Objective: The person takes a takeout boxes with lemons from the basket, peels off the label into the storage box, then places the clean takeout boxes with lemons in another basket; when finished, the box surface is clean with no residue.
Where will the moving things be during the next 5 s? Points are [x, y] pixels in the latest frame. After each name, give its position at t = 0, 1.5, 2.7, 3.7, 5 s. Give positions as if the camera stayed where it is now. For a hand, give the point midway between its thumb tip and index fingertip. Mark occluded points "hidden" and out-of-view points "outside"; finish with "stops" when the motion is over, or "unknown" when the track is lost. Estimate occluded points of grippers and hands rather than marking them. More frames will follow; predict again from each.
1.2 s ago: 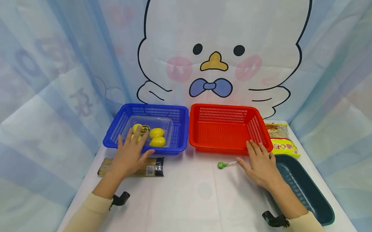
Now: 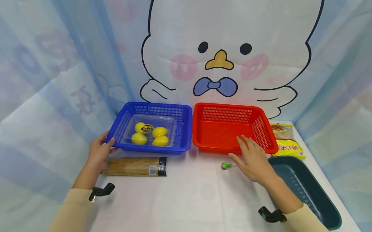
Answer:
clear plastic takeout box of lemons: [151, 131] [151, 131] [150, 131] [149, 131] [171, 134]
round black and gold sticker label: [147, 128] [147, 128] [147, 129] [144, 128] [169, 130]
right hand: [233, 147] [174, 129] [169, 132] [171, 127] [196, 138]

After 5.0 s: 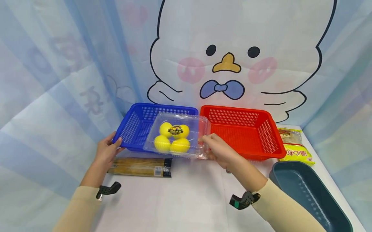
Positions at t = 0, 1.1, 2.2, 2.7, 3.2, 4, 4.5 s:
clear plastic takeout box of lemons: [177, 135] [198, 175] [206, 188] stops
round black and gold sticker label: [176, 131] [196, 173] [204, 184] stops
left hand: [120, 134] [120, 134] [110, 135] [158, 152] [182, 174] stops
right hand: [202, 139] [224, 173] [233, 197] [234, 198] [234, 190] [214, 184] [201, 186]

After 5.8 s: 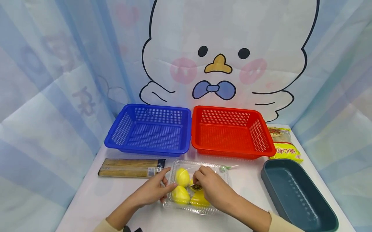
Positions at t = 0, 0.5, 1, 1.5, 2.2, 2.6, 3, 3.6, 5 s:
round black and gold sticker label: [197, 187] [207, 185] [241, 182] [277, 181] [293, 195] [289, 194] stops
left hand: [176, 174] [176, 175] [176, 175] [176, 174] [175, 174] [175, 175] [176, 175] [175, 175] [174, 184]
right hand: [199, 182] [209, 180] [242, 178] [279, 176] [290, 186] [285, 188] [282, 185] [276, 160] [264, 141]

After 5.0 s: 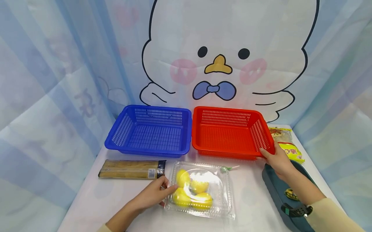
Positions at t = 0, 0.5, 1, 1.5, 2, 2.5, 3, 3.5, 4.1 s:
clear plastic takeout box of lemons: [199, 189] [203, 188] [207, 184] [213, 160] [223, 143] [230, 135] [238, 133] [233, 134] [231, 137]
left hand: [175, 186] [179, 188] [181, 181] [185, 161] [196, 142] [206, 134] [217, 131] [216, 130] [211, 132]

